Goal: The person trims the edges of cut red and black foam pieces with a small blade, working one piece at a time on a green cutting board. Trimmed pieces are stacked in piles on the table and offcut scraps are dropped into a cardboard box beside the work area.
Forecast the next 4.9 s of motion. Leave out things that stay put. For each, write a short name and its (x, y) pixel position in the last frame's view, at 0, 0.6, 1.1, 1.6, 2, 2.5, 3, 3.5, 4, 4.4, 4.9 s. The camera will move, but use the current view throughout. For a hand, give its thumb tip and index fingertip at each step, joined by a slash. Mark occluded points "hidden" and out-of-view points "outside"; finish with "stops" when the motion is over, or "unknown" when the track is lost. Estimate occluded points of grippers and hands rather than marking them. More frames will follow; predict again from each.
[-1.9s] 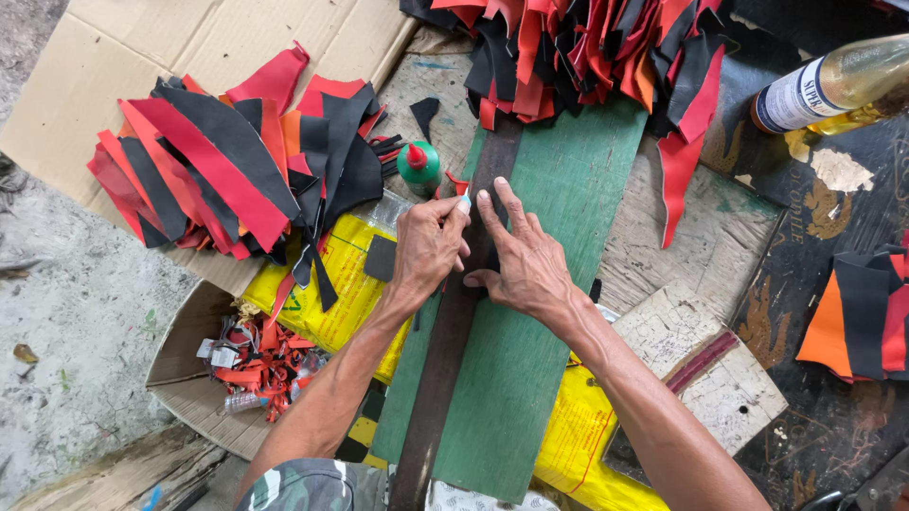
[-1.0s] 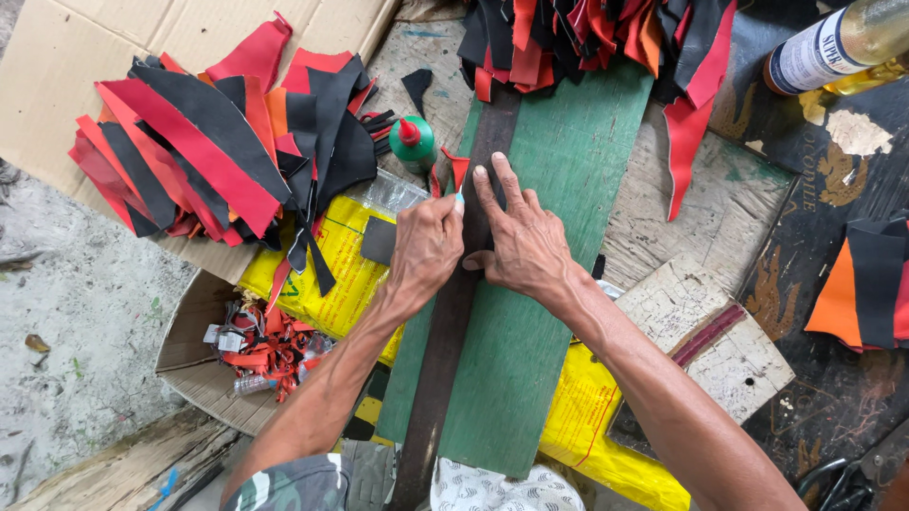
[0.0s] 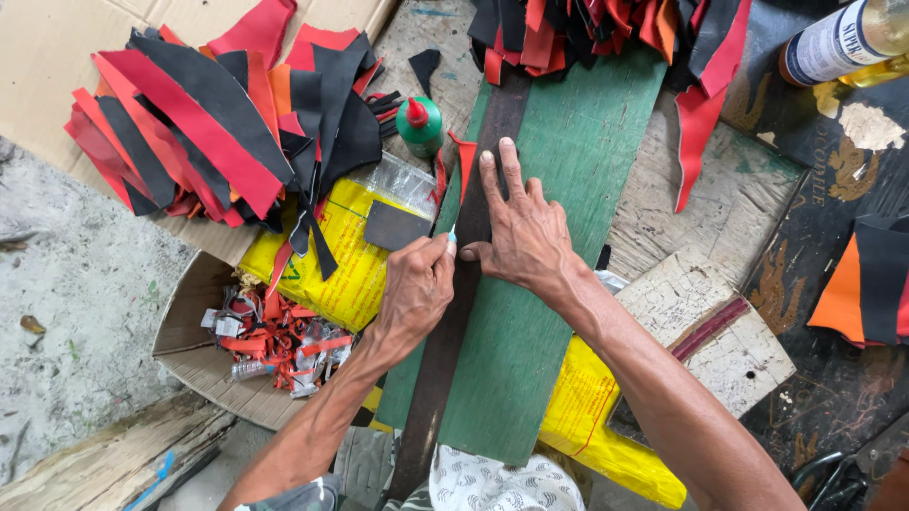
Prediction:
small blue-handled knife: (452, 240) (442, 273) (447, 243) (470, 166) (470, 169) (455, 227) (442, 276) (436, 294) (470, 168) (472, 164) (469, 176)
left hand: (452, 242)/(447, 248) (442, 279)/(438, 286) (442, 253)/(444, 240) (469, 161)/(462, 186) (468, 167)/(461, 187) (455, 227)/(449, 237) (442, 280)/(439, 285) (434, 300)/(432, 304) (472, 164)/(473, 178) (471, 163)/(464, 188) (467, 177)/(462, 194)

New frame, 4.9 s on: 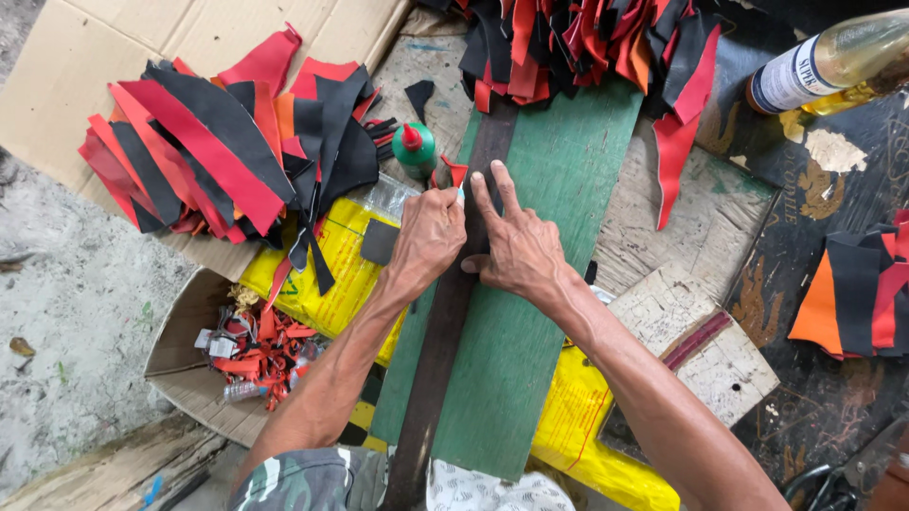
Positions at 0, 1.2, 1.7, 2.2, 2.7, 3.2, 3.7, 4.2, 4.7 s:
small blue-handled knife: (460, 196) (416, 294) (450, 224) (452, 224) (453, 234) (436, 297) (423, 330) (422, 330) (360, 434)
thin red foam offcut: (456, 172) (455, 184) (458, 177) (458, 177) (458, 177) (458, 177) (453, 188) (467, 94) (439, 110)
left hand: (459, 196)/(454, 212) (415, 301)/(415, 287) (451, 226)/(452, 221) (451, 224)/(450, 231) (453, 234)/(452, 240) (435, 300)/(434, 297) (428, 334)/(425, 322) (432, 339)/(424, 324) (385, 428)/(364, 440)
right hand: (473, 274)/(479, 176) (464, 248)/(458, 166) (472, 278)/(476, 209) (469, 279)/(474, 206) (473, 277)/(478, 205) (470, 279)/(475, 206) (458, 214)/(460, 182) (505, 151)/(511, 119) (487, 275)/(500, 257)

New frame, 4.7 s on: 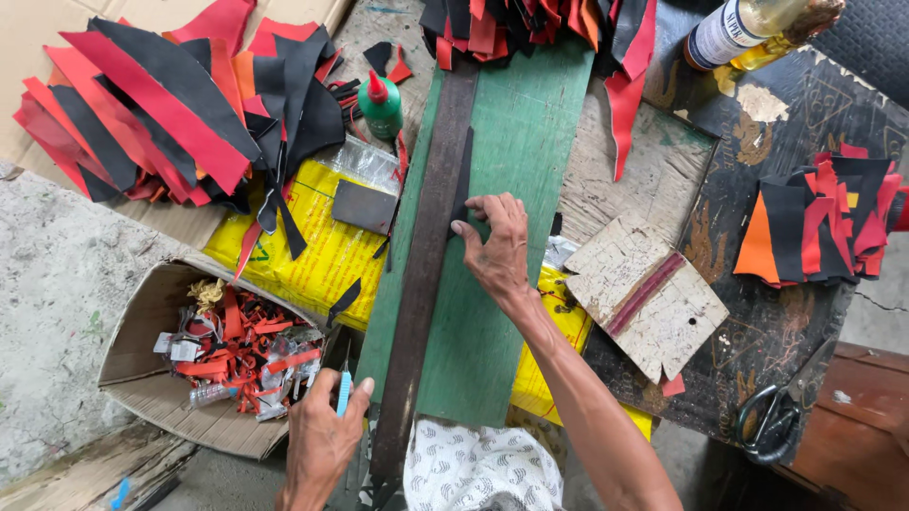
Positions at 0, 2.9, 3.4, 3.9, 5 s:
small blue-handled knife: (344, 390) (329, 361) hidden hidden (550, 283)
red and black foam panel: (633, 34) (633, 34) (643, 22) (611, 173) (648, 310)
left hand: (369, 383)/(349, 397) (361, 363)/(355, 357) unknown
right hand: (459, 226)/(471, 206) (885, 483)/(882, 484) (643, 69)/(669, 35) (624, 210)/(625, 196) (672, 348)/(678, 345)

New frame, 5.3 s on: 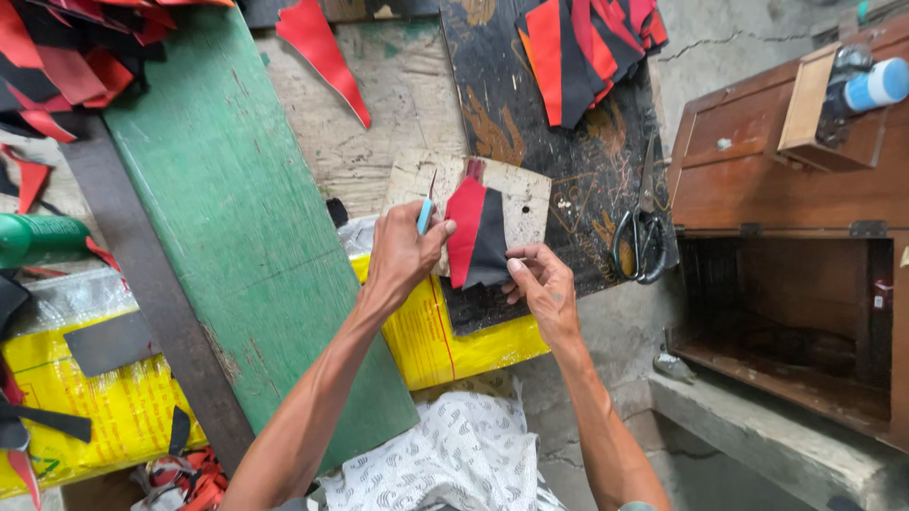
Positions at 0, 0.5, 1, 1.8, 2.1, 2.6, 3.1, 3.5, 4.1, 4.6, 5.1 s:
small blue-handled knife: (425, 214) (428, 201) (454, 205) (447, 204) (448, 205) (446, 203) (450, 203) (451, 203) (455, 205) (463, 233) (438, 218)
red and black foam panel: (476, 234) (475, 234) (509, 230) (501, 234) (501, 234) (505, 234) stops
worn beige template with maroon stripe: (466, 213) (466, 213) (467, 210) (444, 194) stops
left hand: (450, 222)/(430, 229) (451, 219)/(440, 207) (481, 224)/(470, 212) (472, 220)/(463, 207) (472, 219)/(466, 204) (472, 221)/(463, 205) (484, 227)/(468, 207) (483, 228)/(466, 214) (486, 228)/(468, 211) (476, 269)/(467, 214) (460, 232)/(457, 211)
right hand: (512, 263)/(509, 254) (495, 290)/(492, 267) (530, 289)/(534, 268) (501, 297)/(511, 266) (503, 297)/(505, 271) (495, 286)/(502, 267) (504, 287)/(509, 266) (511, 285)/(508, 265) (498, 284)/(501, 267) (497, 292)/(503, 270) (486, 291)/(498, 251)

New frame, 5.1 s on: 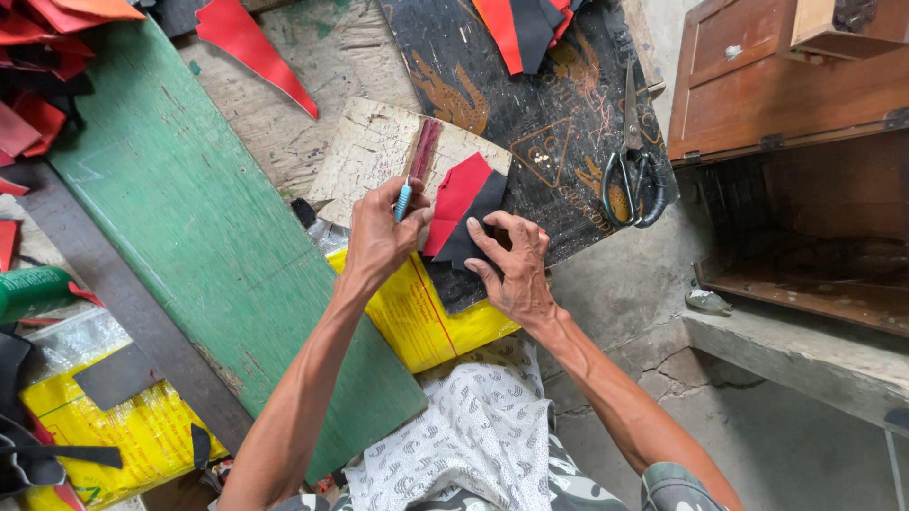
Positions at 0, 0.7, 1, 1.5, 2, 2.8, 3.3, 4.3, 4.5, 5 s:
small blue-handled knife: (402, 200) (425, 210) (424, 211) (429, 215) (333, 186) (427, 176) stops
red and black foam panel: (464, 207) (468, 208) (467, 208) (468, 209) (392, 180) (475, 178) stops
worn beige template with maroon stripe: (412, 173) (412, 173) (412, 173) (412, 173) (420, 177) (474, 161) stops
left hand: (428, 211)/(421, 189) (444, 246)/(428, 195) (445, 247)/(428, 198) (443, 244)/(431, 211) (372, 194)/(358, 178) (457, 190)/(441, 184) (457, 189)/(436, 185) (446, 190)/(428, 182) (444, 188)/(428, 188) (450, 190)/(434, 183)
right hand: (467, 266)/(469, 223) (474, 270)/(478, 241) (472, 273)/(480, 243) (480, 279)/(481, 242) (481, 181)/(507, 142) (496, 213)/(501, 170) (486, 216)/(497, 170) (481, 233)/(498, 172) stops

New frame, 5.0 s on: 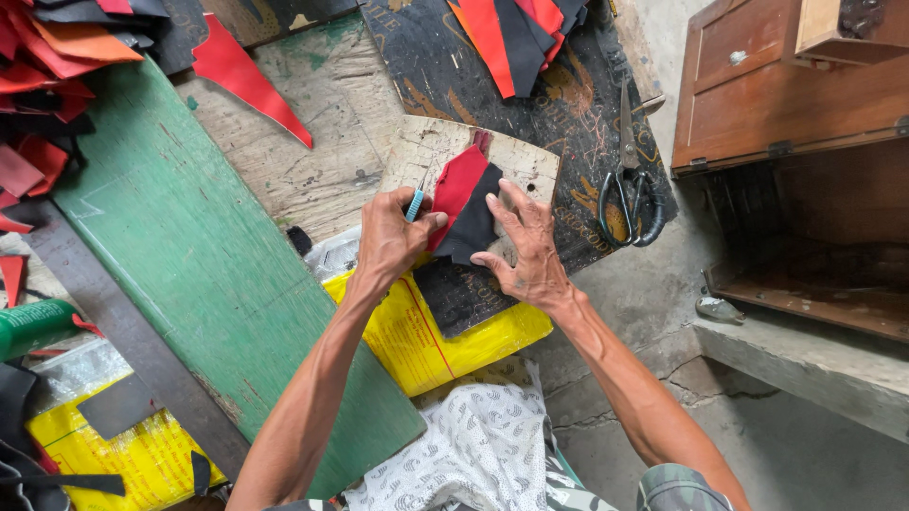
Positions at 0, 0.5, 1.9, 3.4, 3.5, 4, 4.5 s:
small blue-handled knife: (415, 204) (407, 203) (425, 212) (416, 195) (413, 191) (401, 185) (413, 176)
left hand: (443, 217)/(427, 210) (437, 209)/(424, 209) (447, 246)/(427, 200) (420, 212)/(425, 163) (418, 203)/(422, 154) (416, 197)/(416, 148) (422, 186)/(425, 139)
right hand: (474, 261)/(488, 197) (475, 255)/(484, 203) (485, 262)/(476, 241) (466, 268)/(462, 202) stops

